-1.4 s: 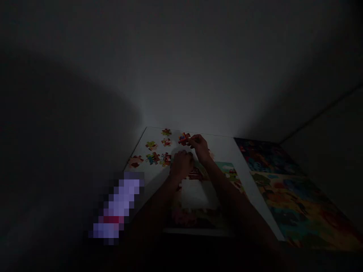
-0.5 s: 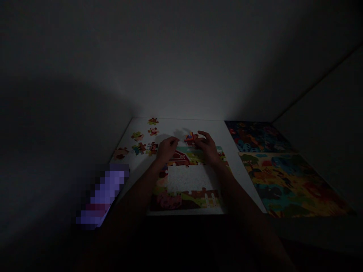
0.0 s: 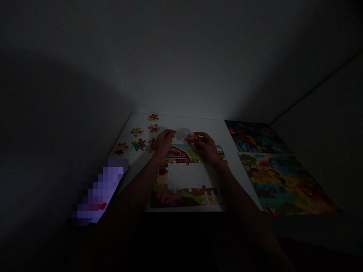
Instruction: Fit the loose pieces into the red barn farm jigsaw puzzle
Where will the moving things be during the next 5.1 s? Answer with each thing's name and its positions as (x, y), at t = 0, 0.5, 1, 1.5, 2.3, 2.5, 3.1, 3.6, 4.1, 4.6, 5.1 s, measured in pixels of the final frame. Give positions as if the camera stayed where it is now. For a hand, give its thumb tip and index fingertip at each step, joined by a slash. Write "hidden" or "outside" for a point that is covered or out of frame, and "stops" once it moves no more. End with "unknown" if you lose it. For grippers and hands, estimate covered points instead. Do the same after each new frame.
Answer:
red and orange barn window puzzle piece: (191, 139) (189, 141) (189, 142) (187, 144) (181, 153) (181, 152) (182, 152) (180, 154) (172, 162) (172, 166) (172, 166)
left hand: (172, 133)/(176, 133) (184, 138)/(185, 141) (184, 138)/(183, 143) (183, 137)/(179, 144) (174, 127)/(172, 140) (174, 127)/(170, 140) (167, 151)/(168, 157) (162, 176)/(165, 170) (159, 177)/(166, 174) (160, 177)/(166, 173) (161, 177)/(168, 170)
right hand: (194, 139)/(195, 135) (193, 141)/(194, 137) (193, 140)/(192, 138) (190, 145)/(193, 142) (186, 156)/(184, 149) (187, 155)/(184, 148) (187, 155)/(185, 147) (185, 157)/(182, 150) (177, 163)/(178, 157) (176, 167)/(169, 161) (174, 169)/(170, 164)

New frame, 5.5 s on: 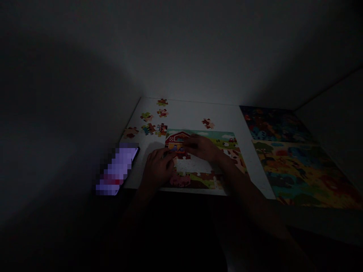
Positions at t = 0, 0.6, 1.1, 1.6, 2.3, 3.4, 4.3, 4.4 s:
right hand: (185, 148)/(181, 147) (186, 150)/(181, 149) (210, 125)/(213, 122) (208, 128)/(213, 124) (210, 123)/(211, 122) (210, 125)/(210, 122) (191, 127)/(188, 124) (181, 129)/(179, 125)

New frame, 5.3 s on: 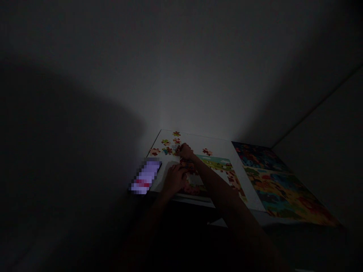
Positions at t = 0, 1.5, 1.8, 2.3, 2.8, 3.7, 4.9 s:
red and green barn door puzzle piece: (177, 150) (203, 169) (202, 169) (201, 170) (199, 169) (206, 172) (206, 172)
left hand: (184, 175)/(188, 171) (185, 174)/(188, 172) (186, 174)/(188, 171) (186, 174)/(188, 171) (186, 173)/(188, 172) (190, 173)/(193, 170) (200, 172)/(204, 170)
right hand: (175, 155)/(180, 149) (204, 167)/(204, 165) (202, 168)/(201, 167) (201, 169)/(197, 167) (200, 170)/(196, 168) (187, 202)/(181, 196) unknown

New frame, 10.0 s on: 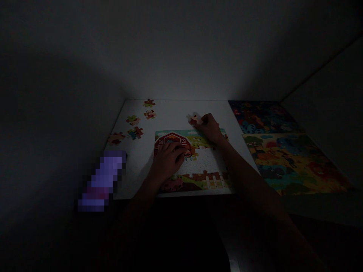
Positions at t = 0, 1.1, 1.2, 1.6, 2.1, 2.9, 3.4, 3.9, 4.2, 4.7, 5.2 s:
red and cream puzzle piece: (195, 120) (190, 132) (190, 134) (191, 138) (189, 142) (184, 149) (183, 150) (186, 140) (194, 125) stops
left hand: (184, 155)/(187, 151) (182, 155)/(187, 152) (182, 155)/(186, 152) (181, 152)/(187, 149) (158, 144)/(164, 142) (164, 176)/(164, 159) (165, 176)/(164, 159) (163, 175)/(164, 160) (163, 174)/(164, 160) (160, 172)/(164, 161) (159, 171)/(164, 161)
right hand: (195, 125)/(200, 121) (192, 132)/(189, 128) (192, 133)/(189, 130) (192, 137)/(190, 134) (192, 141)/(189, 137) (189, 148)/(185, 144) (188, 151)/(184, 146) (190, 139)/(188, 136) (197, 125)/(197, 123) (199, 124)/(198, 123) (181, 119)/(181, 118)

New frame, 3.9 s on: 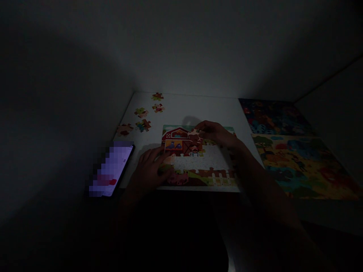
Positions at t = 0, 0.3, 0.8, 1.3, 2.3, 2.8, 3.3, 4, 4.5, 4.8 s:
red and cream puzzle piece: (195, 134) (203, 120) stops
left hand: (170, 168)/(170, 153) (169, 167)/(170, 153) (167, 165)/(171, 154) (165, 164)/(171, 154) (166, 163)/(171, 154) (165, 163)/(171, 153) stops
right hand: (198, 135)/(196, 131) (206, 121)/(205, 119) (207, 120)/(206, 119) (189, 114)/(188, 113) (151, 109)/(152, 105) (122, 136)/(123, 126) unknown

